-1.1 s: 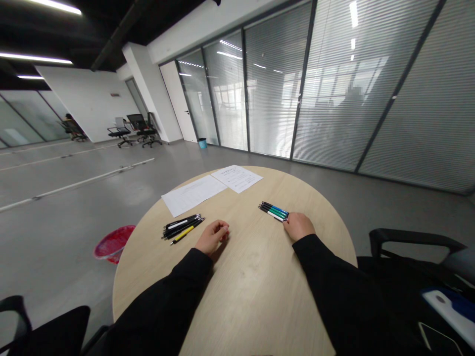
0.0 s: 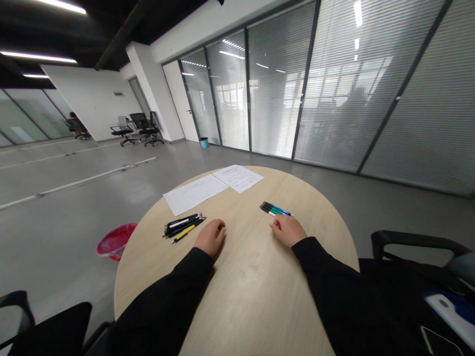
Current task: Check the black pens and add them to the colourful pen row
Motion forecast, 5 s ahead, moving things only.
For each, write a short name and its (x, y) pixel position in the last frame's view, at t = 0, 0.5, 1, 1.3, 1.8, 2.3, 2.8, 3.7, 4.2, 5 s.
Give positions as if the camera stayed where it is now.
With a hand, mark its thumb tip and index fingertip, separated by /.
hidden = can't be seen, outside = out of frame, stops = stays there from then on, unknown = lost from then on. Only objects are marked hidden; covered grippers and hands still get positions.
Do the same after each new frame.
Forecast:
yellow and black pen: (188, 230) (188, 230) (196, 226) (201, 224) (208, 221) (233, 226) (242, 228) (245, 224) stops
left hand: (225, 229)/(225, 230) (207, 225)/(204, 225) (201, 225)/(200, 223) (200, 225)/(198, 223) (205, 225)/(206, 224) (229, 229)/(230, 227) (237, 232)/(235, 229) (231, 228)/(228, 228) stops
right hand: (273, 225)/(276, 228) (265, 232)/(268, 235) (265, 232)/(267, 235) (264, 233)/(266, 235) (263, 233)/(265, 235) (256, 232)/(251, 223) (255, 229)/(251, 229) (263, 223)/(259, 223) (265, 221)/(261, 219) (266, 221)/(264, 220)

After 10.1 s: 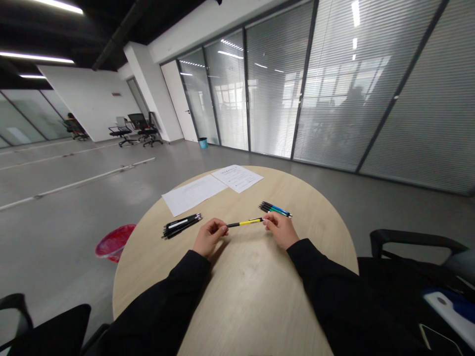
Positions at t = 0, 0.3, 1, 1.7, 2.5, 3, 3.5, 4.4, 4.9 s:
right hand: (264, 221)/(263, 221) (265, 221)/(264, 222) (265, 219)/(265, 224) (266, 218)/(266, 226) (266, 218)/(268, 228) (266, 218)/(268, 228) (259, 228)/(259, 233) stops

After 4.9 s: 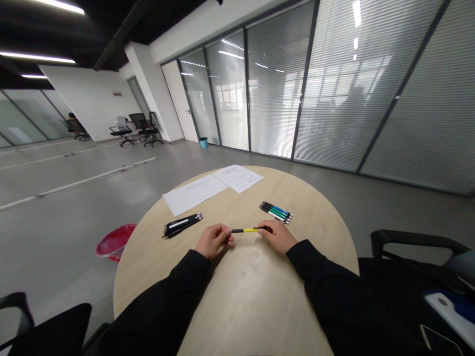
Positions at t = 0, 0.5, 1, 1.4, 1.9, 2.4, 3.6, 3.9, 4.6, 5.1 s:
yellow and black pen: (249, 230) (248, 231) (248, 231) (248, 230) (248, 231) (248, 230) (251, 228) (251, 229) (249, 230) (256, 223)
left hand: (234, 229)/(230, 235) (232, 229)/(230, 227) (230, 226)/(229, 236) (232, 228)/(230, 238) (232, 229)/(230, 238) (233, 230)/(231, 233) (227, 234)/(230, 232) (227, 236)/(231, 234) (229, 229)/(231, 231) (223, 224)/(223, 227)
right hand: (259, 231)/(256, 232) (257, 234)/(254, 236) (258, 232)/(254, 233) (259, 232)/(255, 233) (258, 232)/(255, 234) (258, 232)/(254, 233) (262, 230)/(257, 229) (261, 231)/(257, 230) (259, 231)/(255, 232) (267, 225)/(262, 223)

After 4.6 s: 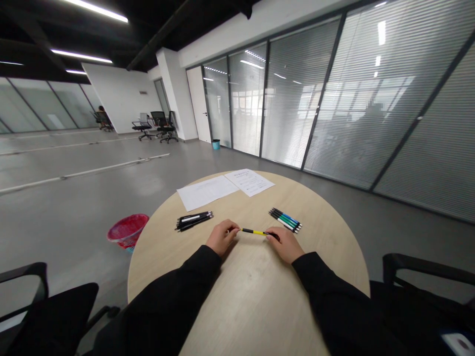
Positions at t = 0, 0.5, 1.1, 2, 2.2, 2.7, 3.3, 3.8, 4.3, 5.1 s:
yellow and black pen: (258, 232) (265, 226) (269, 222) (259, 229) stops
thin pen ink refill: (240, 229) (242, 224) (237, 217) (244, 222) (244, 223) (249, 228) (251, 232) (250, 236) stops
left hand: (238, 229)/(239, 232) (233, 223)/(233, 227) (227, 220)/(227, 223) (234, 223)/(233, 227) (234, 223)/(233, 227) (238, 227)/(237, 230) (230, 225)/(231, 226) (230, 228)/(231, 229) (227, 229)/(231, 228) (235, 228)/(234, 233)
right hand: (268, 235)/(263, 235) (276, 230)/(271, 228) (279, 227)/(276, 225) (272, 237)/(266, 232) (272, 234)/(267, 228) (266, 232)/(264, 232) (264, 237)/(265, 242) (262, 243)/(263, 246) (267, 236)/(267, 239) (272, 234)/(271, 236)

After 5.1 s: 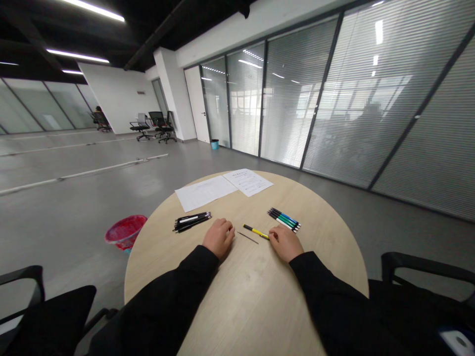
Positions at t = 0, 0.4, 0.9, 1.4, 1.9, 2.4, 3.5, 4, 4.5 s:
yellow and black pen: (257, 231) (256, 231) (258, 232) (260, 227) (263, 223) (262, 223) (257, 229) stops
thin pen ink refill: (248, 237) (248, 237) (253, 242) (251, 230) (233, 219) (233, 220) (238, 229) stops
left hand: (234, 229)/(233, 234) (241, 235)/(243, 234) (245, 237)/(245, 241) (239, 234)/(242, 236) (224, 224)/(229, 222) (224, 224)/(229, 223) (234, 231)/(239, 229) (232, 229)/(234, 225) (235, 229)/(236, 232)
right hand: (271, 234)/(270, 237) (268, 236)/(268, 239) (269, 236)/(270, 239) (272, 233)/(271, 235) (275, 229)/(269, 227) (274, 229)/(269, 227) (271, 232)/(264, 231) stops

